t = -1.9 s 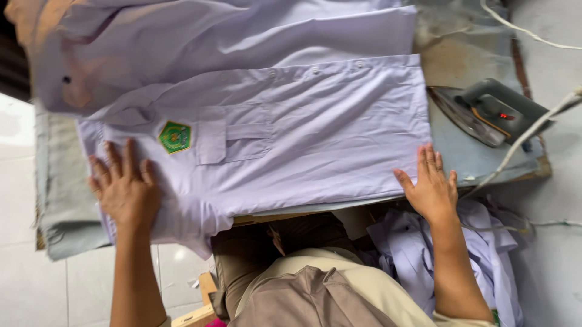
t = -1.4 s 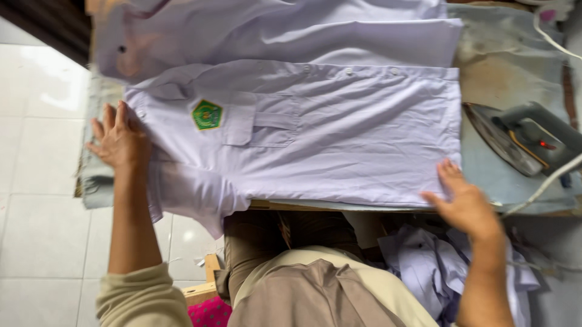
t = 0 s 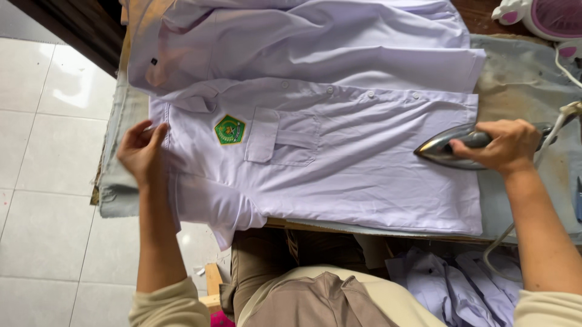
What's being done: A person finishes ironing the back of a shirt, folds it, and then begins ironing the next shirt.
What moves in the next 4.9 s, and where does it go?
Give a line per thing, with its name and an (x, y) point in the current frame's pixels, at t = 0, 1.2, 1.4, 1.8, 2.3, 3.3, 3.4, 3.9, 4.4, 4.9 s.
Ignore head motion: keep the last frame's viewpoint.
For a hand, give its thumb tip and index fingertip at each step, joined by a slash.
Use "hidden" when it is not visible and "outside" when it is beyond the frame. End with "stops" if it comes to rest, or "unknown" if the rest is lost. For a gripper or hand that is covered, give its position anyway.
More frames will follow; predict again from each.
grey electric iron: (473, 147) (482, 144) (468, 116) (452, 105) (449, 110) (495, 123) (498, 118) (450, 152) (409, 108) (405, 123)
left hand: (163, 127)/(150, 125) (267, 74)/(251, 73) (263, 71)/(250, 73) (260, 70)/(250, 74) stops
right hand: (454, 135)/(483, 141) (458, 113)/(488, 128) (448, 87)/(473, 98) (438, 73)/(460, 87) (440, 75)/(460, 94) (487, 86)/(510, 106) (493, 83)/(515, 103) (426, 124)/(456, 143) (395, 71)/(419, 91) (386, 87)/(418, 103)

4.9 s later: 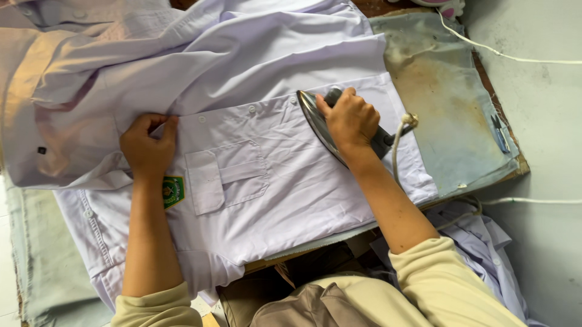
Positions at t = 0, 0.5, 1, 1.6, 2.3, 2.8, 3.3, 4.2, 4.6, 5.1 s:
grey electric iron: (342, 127) (347, 146) (294, 125) (297, 134) (326, 152) (285, 112) (383, 120) (361, 168) (418, 163) (440, 165)
left hand: (175, 117)/(166, 122) (184, 117)/(176, 120) (172, 108)/(169, 115) (172, 107)/(169, 116) (172, 107)/(168, 115) (175, 107)/(169, 115) (180, 110)/(171, 118) (178, 121)/(170, 123) (184, 129)/(173, 119) (367, 234)/(365, 227)
right hand: (313, 96)/(346, 101) (313, 118)/(348, 122) (261, 97)/(294, 100) (269, 109)/(297, 106) (291, 130)/(325, 126) (259, 90)/(284, 85) (352, 103)/(383, 102) (333, 176)/(357, 171) (389, 167)/(409, 163) (407, 162)/(438, 157)

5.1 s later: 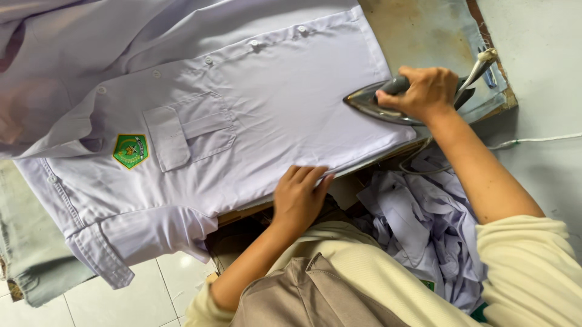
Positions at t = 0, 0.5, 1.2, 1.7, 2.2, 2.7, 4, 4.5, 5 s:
grey electric iron: (407, 100) (413, 99) (410, 95) (409, 94) (418, 69) (420, 64) (455, 51) stops
lavender-white shirt with green badge: (199, 89) (199, 89) (199, 89) (202, 88) (209, 88) stops
blue thread snips: (489, 75) (489, 75) (489, 75) (489, 75) (489, 75) (489, 75) (488, 77) (501, 71) (426, 155)
left hand: (328, 175)/(325, 168) (361, 220)/(367, 222) (398, 195)/(396, 195) (387, 148)/(381, 149) (420, 181)/(417, 177) (406, 143)/(411, 146) (405, 140)/(404, 139) stops
right hand: (373, 101)/(405, 91) (380, 88)/(415, 89) (376, 92)/(409, 88) (377, 101)/(401, 92) (386, 63)/(418, 58) (388, 58)/(419, 54) (479, 89)/(490, 87) (499, 88)/(500, 87) (416, 159)/(421, 162)

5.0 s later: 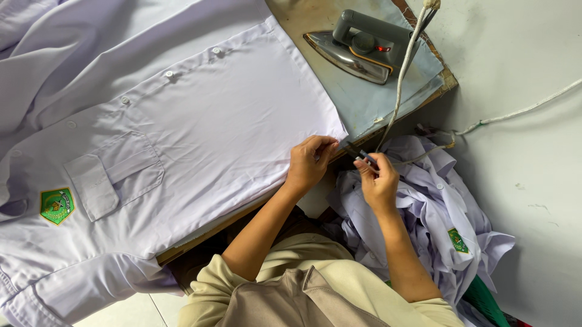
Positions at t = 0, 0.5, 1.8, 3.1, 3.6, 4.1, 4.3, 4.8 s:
grey electric iron: (360, 47) (360, 47) (355, 53) (215, 186) (146, 223) (165, 220) (143, 235) (140, 241)
lavender-white shirt with green badge: (118, 130) (119, 130) (111, 137) (126, 128) (108, 135) (105, 142) stops
blue thread snips: (361, 155) (356, 150) (407, 77) stops
left hand: (337, 144)/(335, 144) (337, 145)/(337, 146) (213, 278)/(221, 271) outside (149, 269)/(136, 273) (123, 289)/(120, 285) (124, 289)/(121, 283) (123, 293)/(119, 290)
right hand: (355, 160)/(362, 161) (351, 156)/(363, 157) (341, 23)/(371, 14) (215, 185)/(233, 171) (148, 228)/(162, 210) (169, 229)/(181, 207) (138, 246)/(152, 226) (138, 248)/(152, 227)

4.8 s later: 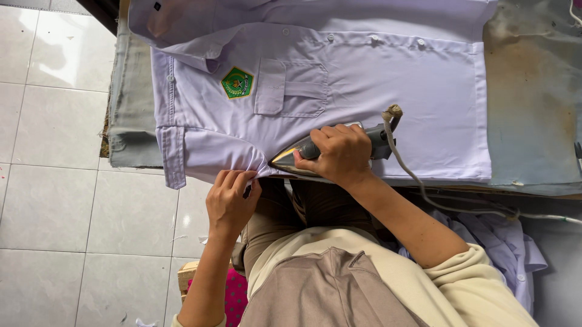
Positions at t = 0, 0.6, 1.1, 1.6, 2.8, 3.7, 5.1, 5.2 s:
grey electric iron: (329, 151) (336, 148) (347, 148) (345, 145) (364, 142) (350, 135) (345, 139) (345, 139)
left hand: (252, 181)/(253, 177) (206, 183)/(202, 182) (200, 156)/(205, 153) (178, 169)/(190, 169) (166, 140)/(174, 143) (239, 142)/(227, 141) (180, 155)/(181, 151) (170, 152)/(157, 150)
right hand: (296, 155)/(321, 147) (303, 155)/(326, 145) (315, 154)/(339, 146) (313, 153)/(338, 144) (330, 152)/(354, 140) (315, 140)/(338, 132) stops

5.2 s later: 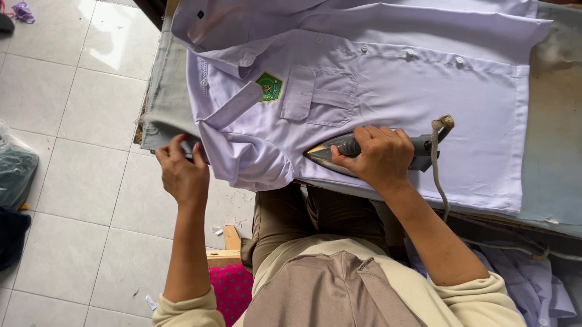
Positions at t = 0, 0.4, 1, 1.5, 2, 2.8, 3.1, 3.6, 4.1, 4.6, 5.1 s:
grey electric iron: (367, 153) (369, 154) (369, 154) (325, 152) (363, 167) (327, 163) (295, 150) (239, 132) (213, 116) (207, 111) (274, 135)
lavender-white shirt with green badge: (340, 71) (340, 71) (340, 71) (337, 74) (336, 75) (326, 72) (319, 70) (314, 72) (308, 74) (306, 75) (315, 78)
left hand: (198, 145)/(186, 142) (187, 145)/(180, 159) (174, 162)/(176, 171) (233, 184)/(238, 184) (198, 175)/(206, 190) (222, 138)/(194, 135) (198, 139)/(201, 151) (185, 142)/(188, 152) stops
right hand: (338, 151)/(361, 146) (337, 151)/(361, 146) (337, 152)/(362, 146) (294, 144)/(319, 138) (324, 173)/(354, 162) (299, 151)/(330, 148) (269, 137)/(297, 133) (209, 121)/(233, 109) (180, 106)/(201, 91) (173, 101)/(195, 85) (241, 115)/(269, 104)

